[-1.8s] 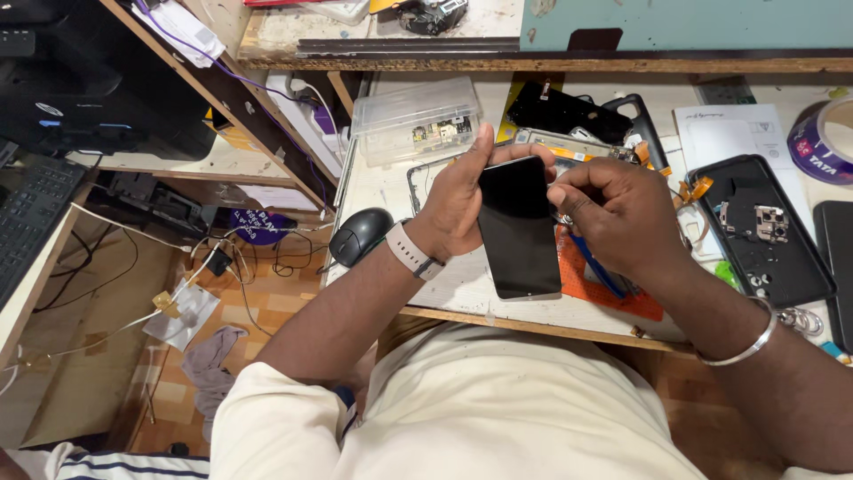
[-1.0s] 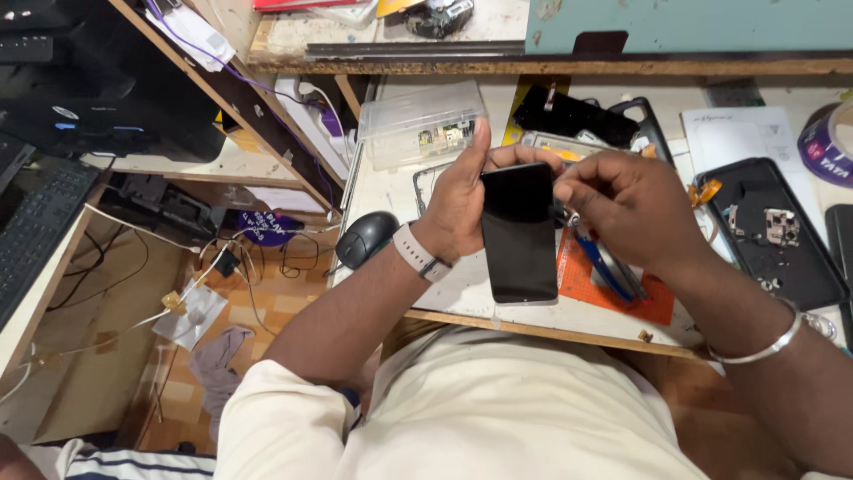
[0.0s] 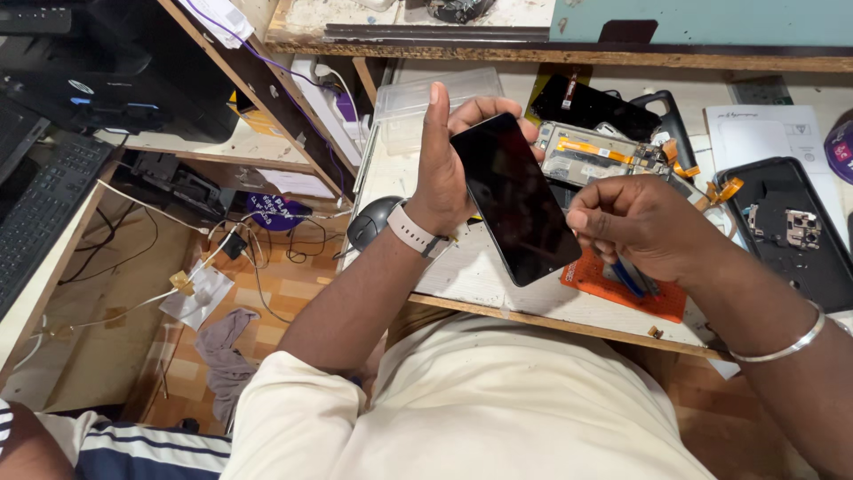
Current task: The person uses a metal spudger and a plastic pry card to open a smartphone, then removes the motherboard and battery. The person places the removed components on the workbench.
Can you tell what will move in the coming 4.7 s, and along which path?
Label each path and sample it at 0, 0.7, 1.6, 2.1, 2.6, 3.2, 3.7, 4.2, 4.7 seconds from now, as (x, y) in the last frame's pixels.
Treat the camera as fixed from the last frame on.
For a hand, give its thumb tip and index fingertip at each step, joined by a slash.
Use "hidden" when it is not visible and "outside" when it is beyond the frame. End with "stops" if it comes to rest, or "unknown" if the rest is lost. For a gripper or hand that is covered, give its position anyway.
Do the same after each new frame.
smartphone frame with motherboard: (514, 200) (532, 167) (534, 162) (530, 161) (525, 161) (487, 145) (511, 151) (522, 161) (520, 160)
black display panel with yellow back: (514, 199) (537, 161) (542, 153) (539, 154) (535, 153) (495, 133) (516, 142) (529, 150) (531, 151)
left hand: (428, 89)/(516, 108) (513, 139)/(511, 78) (549, 195)/(516, 49) (546, 203)/(506, 55) (538, 204)/(504, 56) (512, 164)/(460, 39) (531, 177)/(477, 52) (545, 191)/(505, 55) (538, 193)/(506, 53)
right hand: (573, 217)/(574, 229) (547, 242)/(566, 188) (555, 243)/(567, 196) (553, 237)/(567, 193) (554, 237)/(565, 192) (616, 181)/(604, 179) (606, 183)/(640, 125) (556, 224)/(548, 164) (554, 225)/(549, 161)

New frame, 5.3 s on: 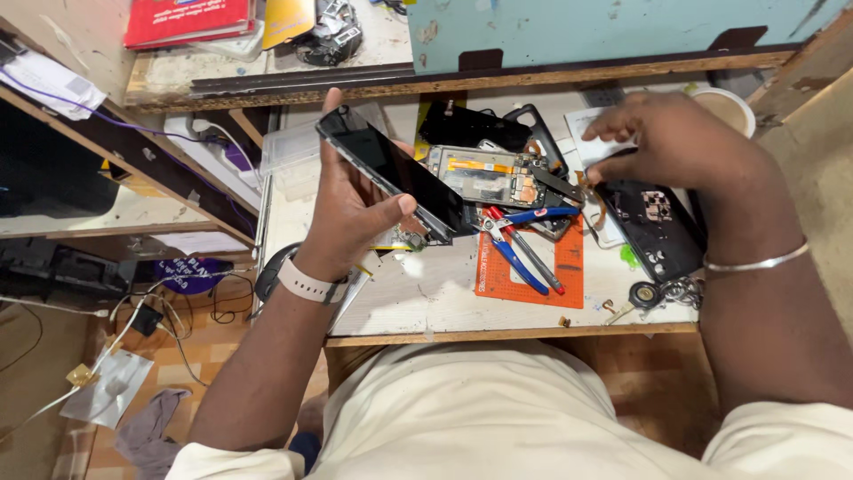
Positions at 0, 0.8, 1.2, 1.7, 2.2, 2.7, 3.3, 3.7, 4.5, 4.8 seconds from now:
smartphone frame with motherboard: (389, 180) (395, 172) (380, 163) (377, 161) (405, 168) (422, 175) (423, 195) (428, 198) (428, 196) (435, 188)
black display panel with yellow back: (396, 171) (398, 165) (381, 152) (378, 153) (407, 164) (424, 171) (425, 186) (430, 188) (432, 190) (439, 183)
flat metal spudger: hidden (519, 140) (464, 203) (461, 201) (454, 198) (457, 200) (458, 206) (458, 207) (454, 206) hidden
left hand: (411, 196)/(335, 91) (420, 187)/(325, 91) (402, 178)/(307, 99) (401, 172)/(304, 103) (441, 188)/(333, 106) (462, 215)/(360, 113) (472, 229)/(369, 135) (472, 228)/(375, 142) (486, 239)/(381, 145) (485, 232)/(385, 126)
right hand: (598, 170)/(592, 130) (535, 165)/(546, 158) (476, 214)/(485, 207) (478, 206)/(480, 189) (458, 206)/(464, 200) (461, 213)/(472, 208) (461, 232)/(469, 228) (463, 235)/(474, 235) (460, 234)/(472, 235) (463, 222)/(484, 228)

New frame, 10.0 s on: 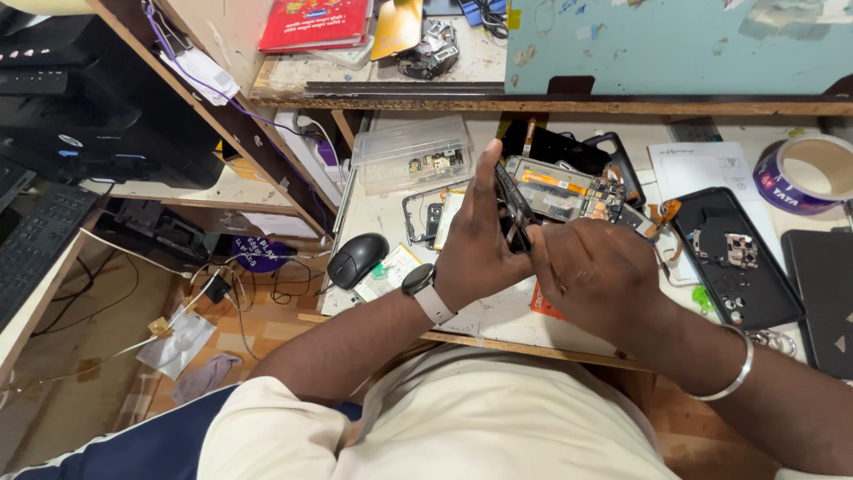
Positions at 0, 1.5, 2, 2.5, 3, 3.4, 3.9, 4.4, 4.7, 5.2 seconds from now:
smartphone frame with motherboard: (513, 204) (502, 219) (500, 220) (497, 223) (500, 225) (501, 228) (508, 267) (514, 270) (508, 269) (483, 280)
black display panel with yellow back: (517, 200) (522, 201) (521, 202) (522, 204) (528, 203) (556, 191) (624, 141) (619, 138) (626, 155) (629, 183)
left hand: (548, 244)/(483, 138) (514, 253)/(474, 127) (515, 254)/(475, 128) (514, 255)/(477, 129) (512, 256)/(478, 130) (510, 258)/(486, 132) (484, 285)/(534, 215) (496, 286)/(552, 222) (488, 273)/(544, 220) (489, 267)/(535, 270)
right hand: (530, 232)/(553, 250) (531, 271)/(539, 206) (535, 269)/(543, 207) (537, 269)/(545, 208) (545, 265)/(551, 209) (579, 229)/(595, 179) (645, 152)/(706, 112) (574, 183)/(722, 90) (603, 170)/(695, 119) (632, 184)/(654, 160)

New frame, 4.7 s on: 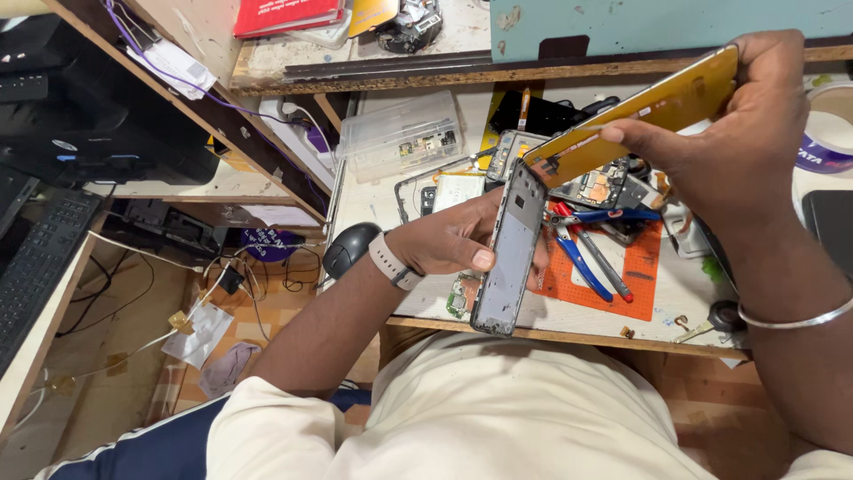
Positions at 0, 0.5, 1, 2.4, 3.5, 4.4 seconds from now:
smartphone frame with motherboard: (509, 249) (483, 263) (488, 264) (486, 187) (533, 185) (506, 233)
black display panel with yellow back: (632, 119) (635, 149) (639, 146) (666, 188) (661, 256) (661, 256)
left hand: (487, 256)/(546, 195) (488, 249)/(539, 249) (493, 249)/(547, 247) (471, 159)/(485, 138) (483, 168)/(485, 161) (513, 192)/(507, 200)
right hand: (607, 136)/(709, 71) (640, 149)/(664, 121) (650, 131)/(666, 113) (618, 181)/(649, 94) (585, 171)/(580, 161) (557, 187)/(547, 186)

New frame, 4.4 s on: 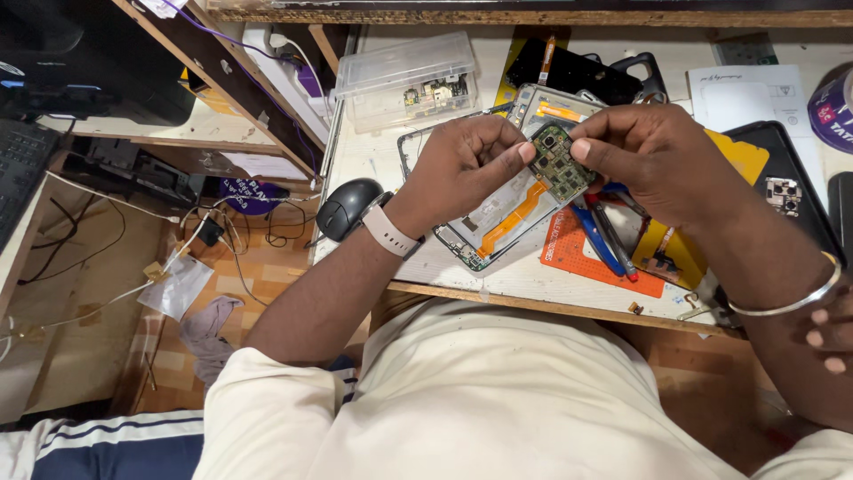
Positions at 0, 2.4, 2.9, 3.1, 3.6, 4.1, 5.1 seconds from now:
smartphone frame with motherboard: (517, 197) (514, 136) (461, 112) (443, 104) (368, 68) (363, 64) (458, 113)
yellow-backed display panel with blue logo: hidden hidden (613, 76) (603, 134) (556, 199) (557, 179) (569, 197)
left hand: (531, 153)/(522, 161) (544, 175)/(519, 105) (453, 77)/(478, 63) (413, 62)/(466, 52) (316, 46)/(366, 0) (312, 52)/outside (458, 135)/(455, 46)

